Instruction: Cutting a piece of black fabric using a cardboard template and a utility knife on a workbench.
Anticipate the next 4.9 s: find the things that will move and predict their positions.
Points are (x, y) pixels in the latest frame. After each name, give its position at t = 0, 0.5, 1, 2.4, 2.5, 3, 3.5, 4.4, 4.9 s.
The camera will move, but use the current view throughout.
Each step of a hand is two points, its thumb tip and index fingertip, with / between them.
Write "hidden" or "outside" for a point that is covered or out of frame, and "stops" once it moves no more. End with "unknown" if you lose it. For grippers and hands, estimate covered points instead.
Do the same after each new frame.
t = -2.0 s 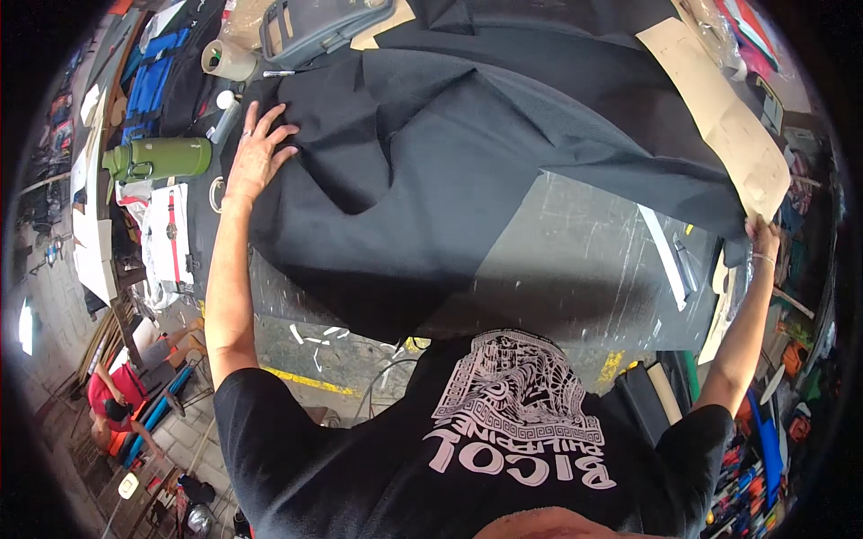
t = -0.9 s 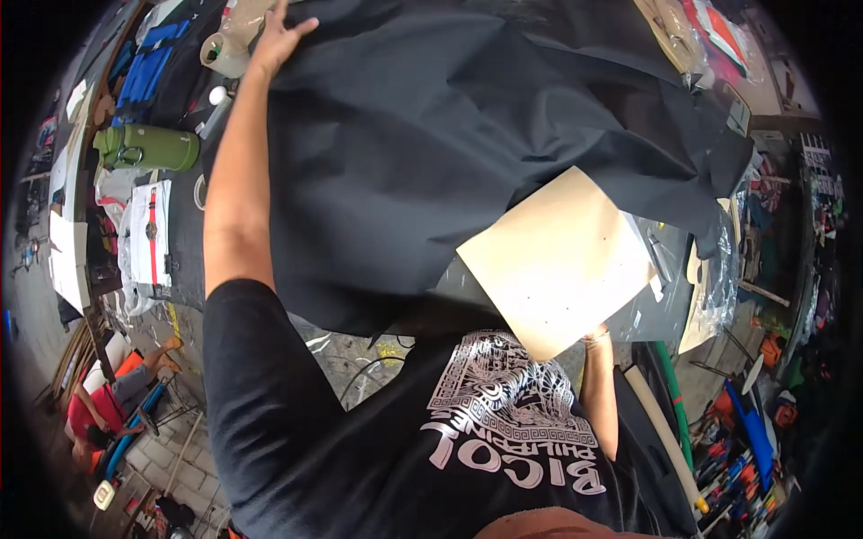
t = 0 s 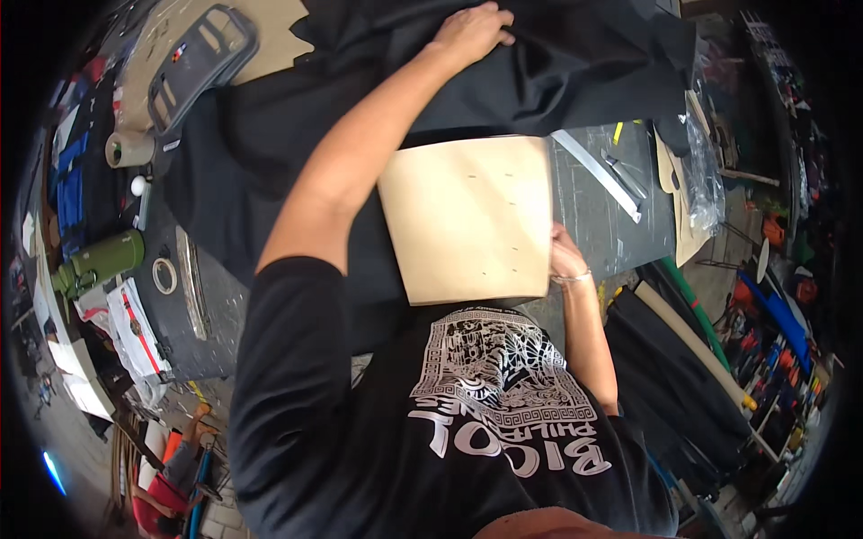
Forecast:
tan cardboard template: (468, 218) (419, 232) (448, 244) (528, 261) (528, 261) (572, 275) (541, 271) (447, 244) (399, 224)
large black fabric sheet: (431, 108) (371, 108) (378, 129) (394, 165) (389, 160) (401, 186) (388, 193) (384, 151) (384, 151)
left hand: (511, 40)/(511, 23) (435, 146)/(421, 141) (242, 118)/(265, 82) (155, 113)/(158, 107) (185, 101)/(188, 100) (242, 173)/(226, 158) (335, 176)/(308, 156) (405, 289)/(379, 243) (403, 237)/(368, 210)
right hand: (527, 236)/(522, 222) (471, 237)/(465, 226) (541, 180)/(540, 183) (578, 36)/(566, 53) (574, 41)/(560, 57) (562, 222)/(565, 205) (490, 278)/(482, 263) (405, 163)/(420, 123) (412, 172)/(413, 141)

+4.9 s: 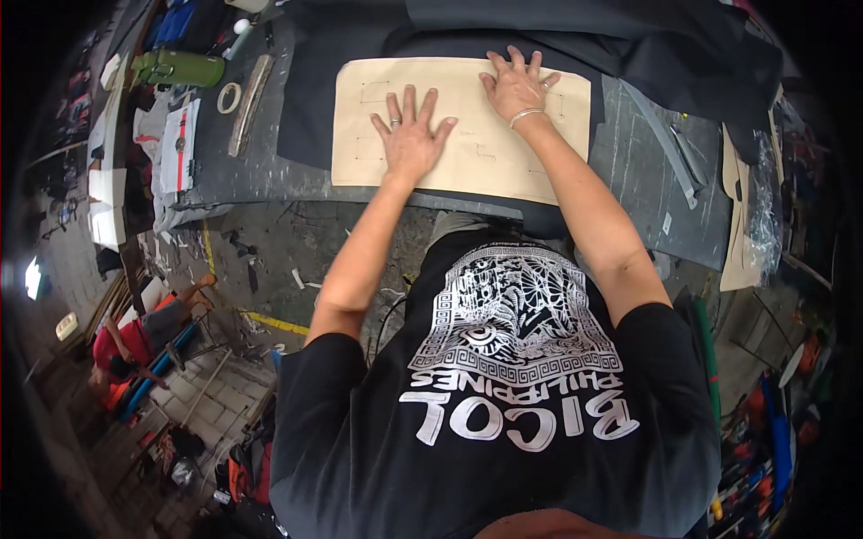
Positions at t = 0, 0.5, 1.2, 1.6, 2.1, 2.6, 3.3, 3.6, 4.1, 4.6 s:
tan cardboard template: (461, 128) (453, 129) (435, 116) (432, 112) (434, 128) (434, 123) (420, 121) (429, 125) (431, 133) (431, 133)
large black fabric sheet: (472, 30) (505, 14) (499, 6) (555, 92) (555, 92) (555, 92) (489, 2) (509, 5) (490, 11) (537, 15)
utility knife: (689, 158) (689, 158) hidden hidden (692, 170) (545, 89) (462, 95) (424, 66) (320, 42) (411, 36)
left hand: (458, 122)/(436, 91) (461, 124)/(437, 90) (432, 107)/(410, 74) (427, 107)/(406, 74) (427, 115)/(405, 77) (434, 113)/(410, 75) (333, 55)/(331, 43) (338, 65)/(322, 45) (308, 71)/(313, 25) (327, 65)/(332, 18)
right hand: (487, 77)/(497, 55) outside (457, 26)/(460, 5) (642, 116)/(650, 102) (695, 165)/(705, 158) (563, 109)/(562, 105) (473, 108)/(487, 101) (443, 74)/(439, 59) (340, 44)/(343, 39) (343, 37)/(350, 35)

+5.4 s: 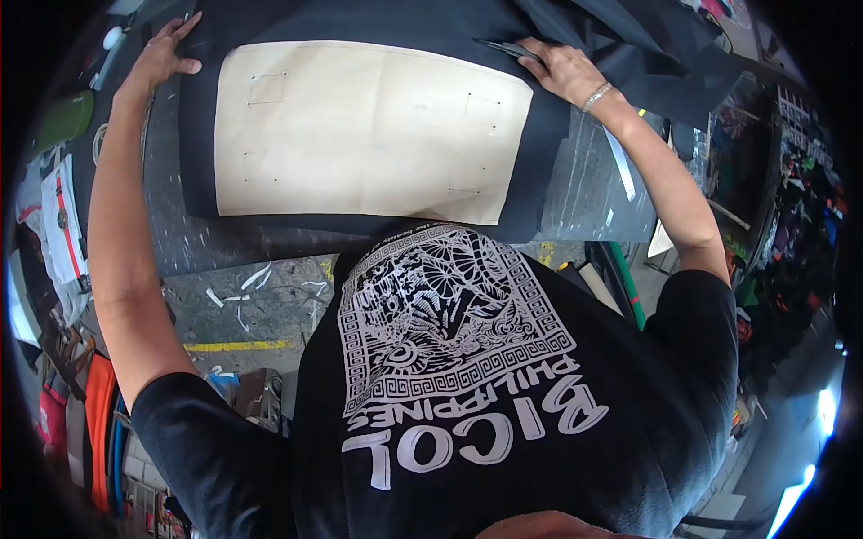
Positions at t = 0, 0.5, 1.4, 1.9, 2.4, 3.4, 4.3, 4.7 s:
tan cardboard template: (367, 131) (367, 131) (367, 131) (367, 131) (352, 125) (424, 17) outside outside
large black fabric sheet: (472, 24) (514, 1) outside hidden hidden hidden hidden hidden
black fabric panel: hidden (508, 161) (513, 144) (513, 144) (513, 154) (560, 104) (622, 59) (622, 59)
shiny black lining fabric: hidden hidden hidden hidden outside outside (669, 2) outside
utility knife: (508, 50) (589, 116) (560, 124) (571, 134) (574, 127) hidden hidden (629, 127)
left hand: (195, 66)/(209, 8) (189, 67)/(188, 19) unknown
right hand: (529, 59)/(524, 45) (598, 129)/(600, 116) (550, 139)/(571, 130) (562, 152)/(580, 141) (565, 142)/(581, 134) (619, 65)/(622, 61) outside (661, 54)/(668, 33)

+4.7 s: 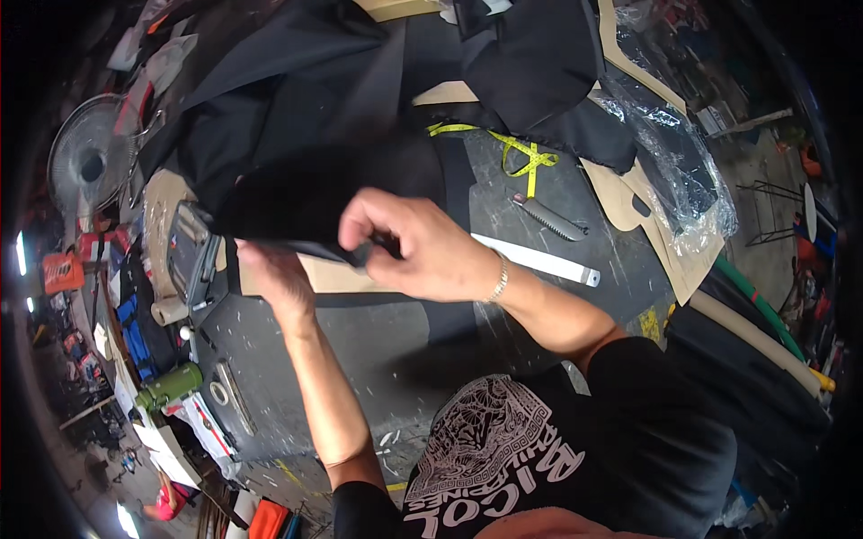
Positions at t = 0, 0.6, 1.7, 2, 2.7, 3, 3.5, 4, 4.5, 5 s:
tan cardboard template: (330, 276) (330, 276) (330, 276) (330, 276) (330, 276) (330, 276) (305, 251) (322, 236) (300, 262) (254, 482)
black fabric panel: (453, 189) (453, 189) (453, 189) (453, 189) (453, 189) (453, 189) (441, 193) (462, 232) (447, 244) outside
shiny black lining fabric: (337, 189) (418, 431) (387, 403) (377, 360) (375, 347) (378, 341) (380, 346) (381, 351) (373, 351) (380, 357)
left hand: (232, 250)/(253, 187) (398, 450)/(395, 361) (332, 418)/(334, 395) (281, 346)/(276, 334) (321, 341)/(297, 322) (319, 336)/(292, 318) unknown
right hand: (380, 253)/(355, 239) (333, 445)/(338, 425) (412, 275)/(418, 254) (501, 279)/(504, 269) (471, 271)/(468, 259) (480, 247)/(477, 236) (395, 180)/(398, 159) (360, 167)/(368, 113) (316, 149)/(309, 131) (172, 450)/(164, 435)

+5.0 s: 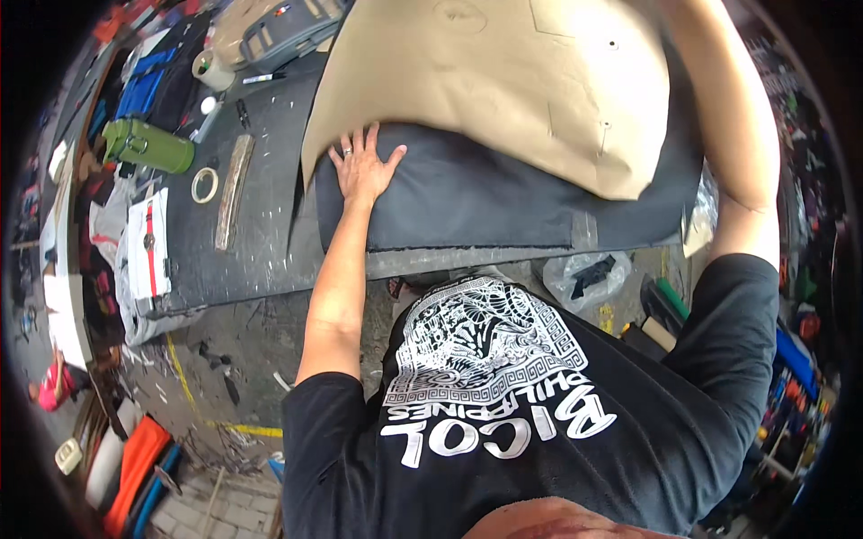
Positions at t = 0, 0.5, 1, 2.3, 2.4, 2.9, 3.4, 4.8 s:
tan cardboard template: (492, 81) (498, 190) (446, 189) (446, 224) (446, 224) (446, 226) (451, 209) (422, 189)
black fabric panel: (667, 168) (431, 167) (385, 135) (391, 141) (387, 144) (430, 132) (573, 211) (554, 195)
shiny black lining fabric: (452, 195) (345, 194) (329, 142) (299, 203) stops
left hand: (401, 153)/(373, 127) (373, 141)/(370, 127) (355, 131)/(356, 123) (377, 162)/(374, 145) (368, 166)/(371, 149) (376, 165)/(371, 143) (363, 146)/(355, 136) (324, 128)/(308, 118)
right hand: outside (482, 113)/(485, 104) (430, 186)/(446, 138) (468, 151)/(455, 122) (446, 150)/(429, 123) (490, 151)/(488, 130) (543, 140)/(550, 138) (563, 129)/(577, 127)

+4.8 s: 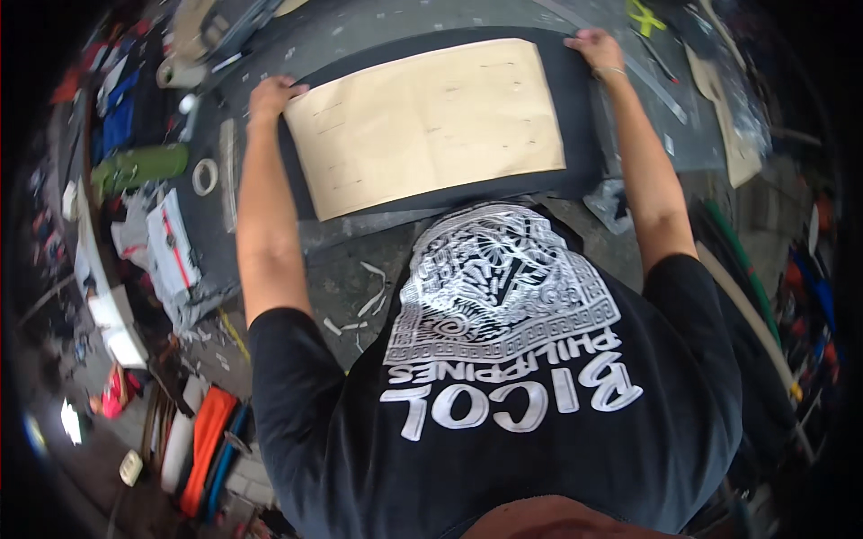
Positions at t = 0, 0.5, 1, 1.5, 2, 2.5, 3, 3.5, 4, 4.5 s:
tan cardboard template: (425, 124) (432, 123) (432, 120) (424, 125) (435, 120) (446, 114) (452, 110) (451, 115) (453, 112) (459, 104)
black fabric panel: (577, 115) (583, 126) (581, 120) (577, 116) (586, 113) (587, 113) (590, 122) (587, 122) (464, 184) (464, 184)
left hand: (315, 84)/(297, 78) (311, 84)/(296, 83) (303, 77)/(290, 75) (419, 113)/(405, 87) unknown
right hand: (578, 41)/(595, 39) (579, 43)/(590, 43) (573, 42)/(589, 44) (573, 40)/(589, 43) (575, 39)/(589, 41) (576, 38)/(591, 40) (566, 40)/(575, 39) (556, 53)/(562, 45) (559, 42)/(565, 43) (463, 106)/(450, 62)

